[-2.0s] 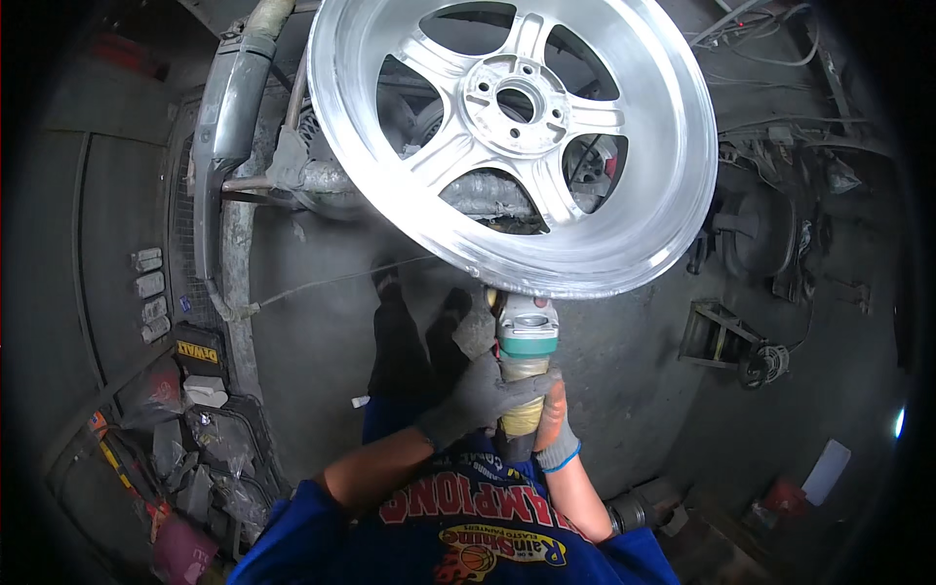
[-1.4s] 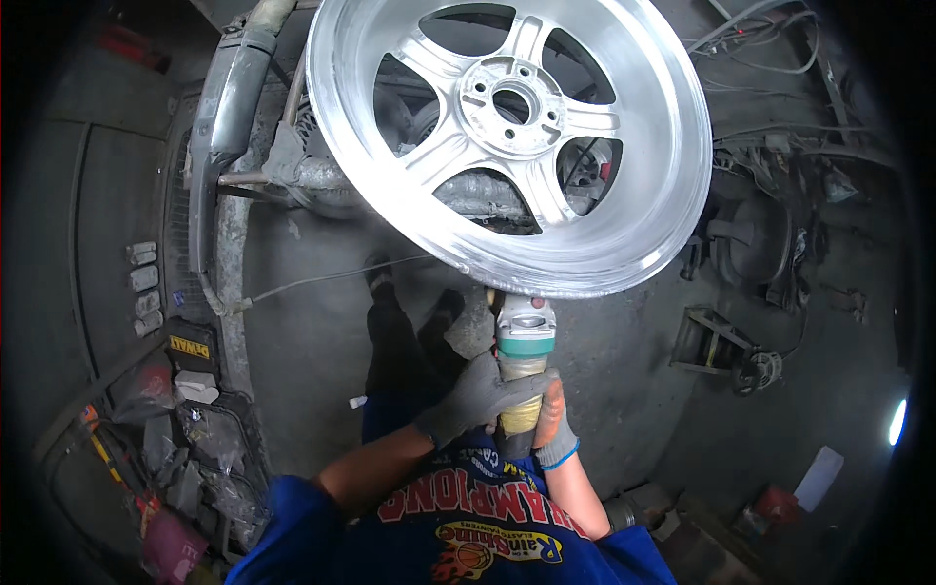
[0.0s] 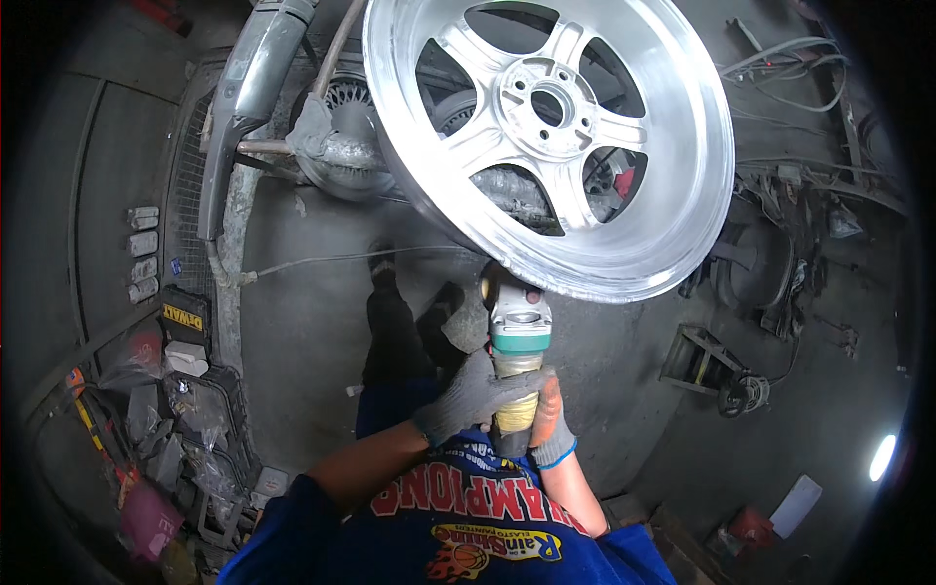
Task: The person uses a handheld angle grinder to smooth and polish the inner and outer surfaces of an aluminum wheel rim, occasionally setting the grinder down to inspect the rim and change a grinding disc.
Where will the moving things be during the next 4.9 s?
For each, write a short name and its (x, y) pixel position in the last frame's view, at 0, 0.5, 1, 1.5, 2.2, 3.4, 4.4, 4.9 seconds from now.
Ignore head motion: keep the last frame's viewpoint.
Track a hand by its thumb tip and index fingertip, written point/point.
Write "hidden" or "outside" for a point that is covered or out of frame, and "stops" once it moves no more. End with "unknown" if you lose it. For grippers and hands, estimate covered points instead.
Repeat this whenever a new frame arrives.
green and silver angle grinder: (519, 351) (517, 353) (519, 354) (508, 351) (488, 347) (525, 354) stops
left hand: (540, 379)/(534, 372) (537, 377)/(531, 366) (536, 383)/(531, 374) (530, 374)/(525, 365) (509, 372)/(507, 361) (548, 375)/(539, 369) (540, 386)/(540, 386) (544, 381)/(541, 382)
right hand: (555, 370)/(507, 362) (551, 373)/(504, 363) (548, 370)/(505, 365) (545, 372)/(493, 366) (528, 365)/(477, 361) (560, 370)/(510, 368) (550, 383)/(502, 378) (546, 380)/(503, 379)

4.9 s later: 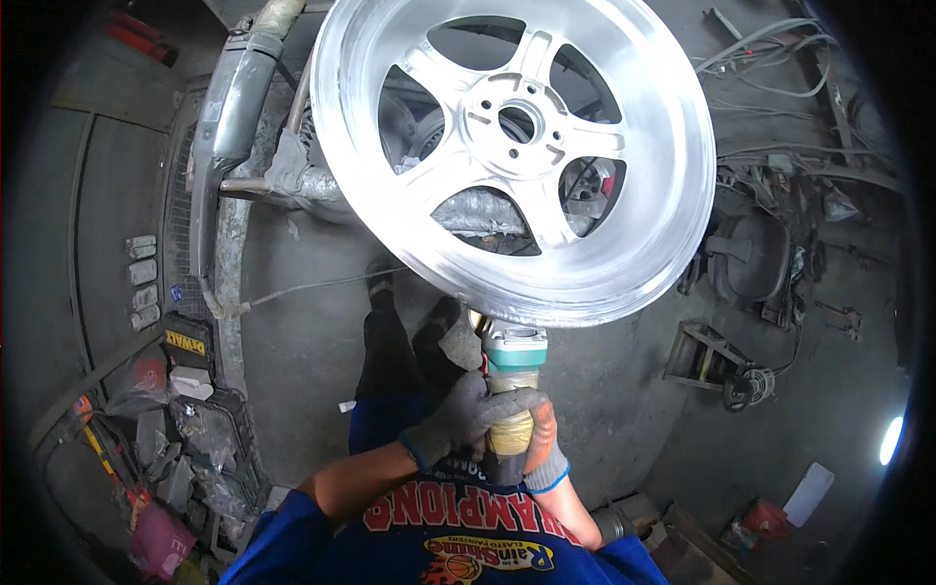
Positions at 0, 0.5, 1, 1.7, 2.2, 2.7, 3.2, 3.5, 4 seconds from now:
left hand: (530, 399)/(528, 399) (528, 404)/(526, 399) (533, 399)/(533, 393) (531, 399)/(532, 391) (528, 400)/(528, 394) (535, 397)/(537, 393) (539, 398)/(538, 397) (533, 400)/(533, 394) (547, 394)/(545, 391)
right hand: (535, 396)/(493, 396) (546, 399)/(500, 392) (546, 398)/(504, 391) (547, 394)/(501, 387) (541, 392)/(502, 387) (552, 391)/(503, 385) stops

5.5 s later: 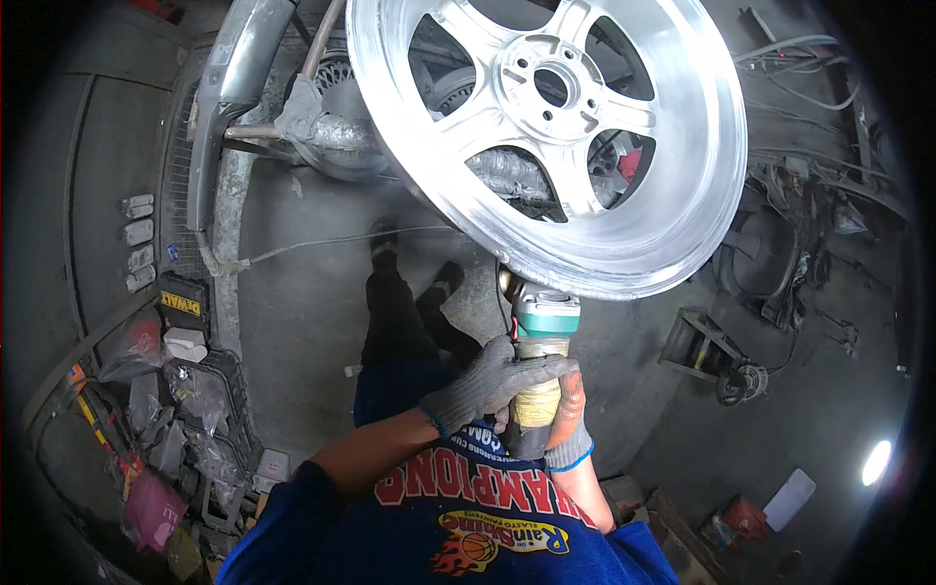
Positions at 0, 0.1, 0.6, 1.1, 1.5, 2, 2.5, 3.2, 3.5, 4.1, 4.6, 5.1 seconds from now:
green and silver angle grinder: (544, 342) (542, 342) (516, 339) (518, 337) (504, 334) (496, 332) (488, 329) (507, 336) (516, 338) (540, 341) (571, 349) (600, 389)
left hand: (556, 370)/(550, 370) (555, 372)/(550, 371) (531, 370)/(533, 360) (536, 365)/(532, 363) (523, 363)/(522, 358) (516, 361)/(513, 357) (508, 362)/(506, 353) (522, 367)/(522, 361) (534, 366)/(536, 359) (558, 366)/(556, 366) (586, 382)/(582, 363) (604, 440)/(605, 395)
right hand: (574, 369)/(514, 367) (570, 368)/(512, 368) (551, 365)/(497, 359) (554, 369)/(495, 364) (545, 358)/(483, 365) (536, 357)/(476, 366) (527, 358)/(470, 364) (544, 365)/(486, 366) (553, 366)/(494, 367) (564, 366)/(515, 364) (587, 373)/(538, 363) (617, 420)/(615, 391)

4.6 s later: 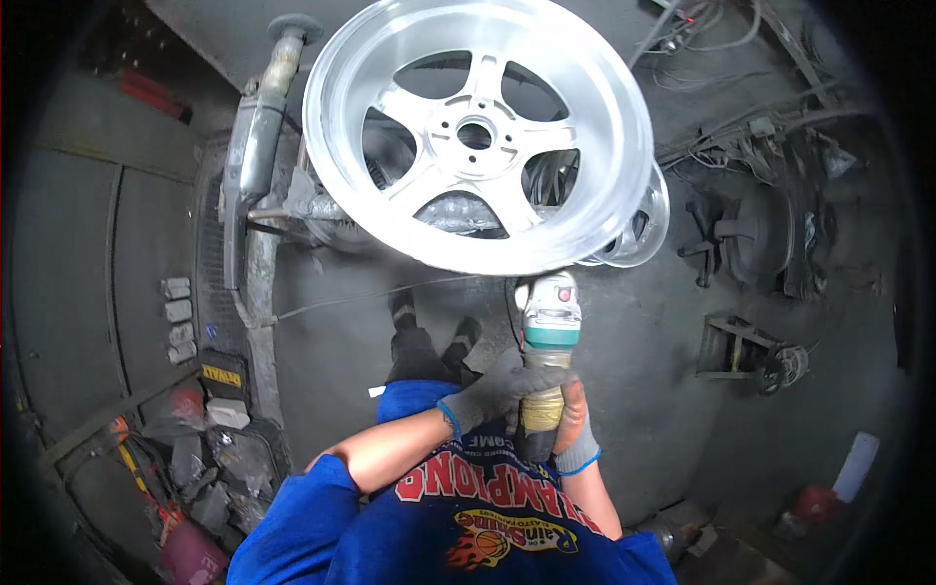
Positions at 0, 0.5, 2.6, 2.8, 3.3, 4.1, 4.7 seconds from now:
green and silver angle grinder: (548, 352) (583, 383) (607, 407) (607, 403) (606, 406) (601, 400) (606, 397)
left hand: (562, 376)/(561, 363) (592, 430)/(590, 389) (358, 256)/(351, 227) (307, 219)/(279, 161) (343, 197)/(355, 163) (428, 238)/(420, 214) (445, 235)/(424, 213)
right hand: (570, 373)/(526, 373) (609, 412)/(606, 387) (612, 436)/(596, 384) (613, 432)/(597, 380) (612, 433)/(600, 378) (606, 431)/(593, 379) (613, 430)/(596, 374)

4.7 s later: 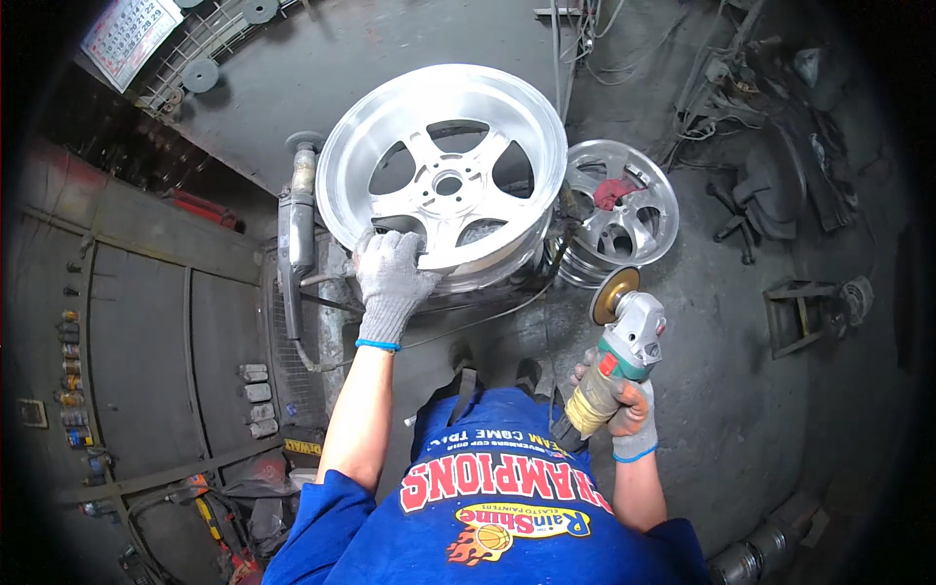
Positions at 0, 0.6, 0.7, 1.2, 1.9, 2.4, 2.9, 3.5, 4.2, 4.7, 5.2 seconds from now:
green and silver angle grinder: (611, 364) (615, 370) (615, 369) (613, 363) (590, 349) (540, 352) (531, 356) (521, 353) (520, 350) (523, 350) (528, 347)
left hand: (439, 262)/(418, 249) (453, 270)/(432, 250) (473, 269)/(452, 246) (455, 267)/(447, 250) (564, 413)/(554, 376) (548, 420)/(556, 396) (509, 366)/(531, 376) (519, 398)/(531, 371) (523, 402)/(534, 368) (526, 400)/(539, 367) (529, 395)/(542, 368)
right hand: (623, 393)/(601, 348) (624, 399)/(600, 353) (623, 399)/(598, 355) (618, 391)/(595, 351) (589, 365)/(570, 346) (526, 367)/(534, 351) (519, 358)/(522, 352) (512, 350)/(519, 349) (505, 345)/(515, 344) (509, 344)/(520, 343) (515, 341)/(525, 343)

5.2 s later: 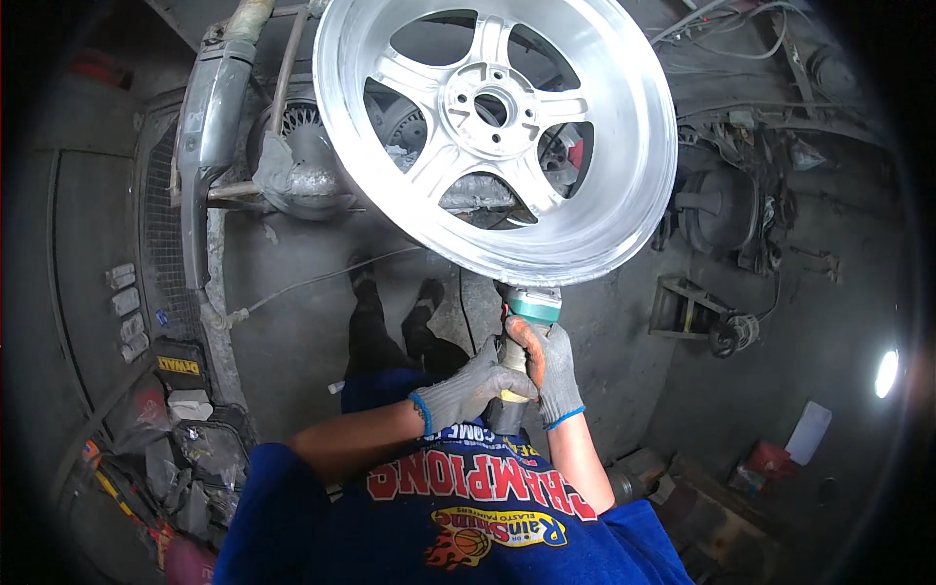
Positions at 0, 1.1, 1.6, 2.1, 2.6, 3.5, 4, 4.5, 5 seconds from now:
green and silver angle grinder: (525, 332) (524, 334) (545, 334) (523, 338) (525, 336) stops
left hand: (532, 395)/(535, 358) (530, 395)/(537, 358) (555, 392)/(556, 359) (539, 398)/(548, 374) (536, 395)/(545, 366) (541, 393)/(549, 378) stops
right hand: (512, 323)/(511, 319) (511, 324)/(509, 322) (531, 323)/(529, 320) (509, 337)/(507, 328) (510, 328)/(509, 326) stops

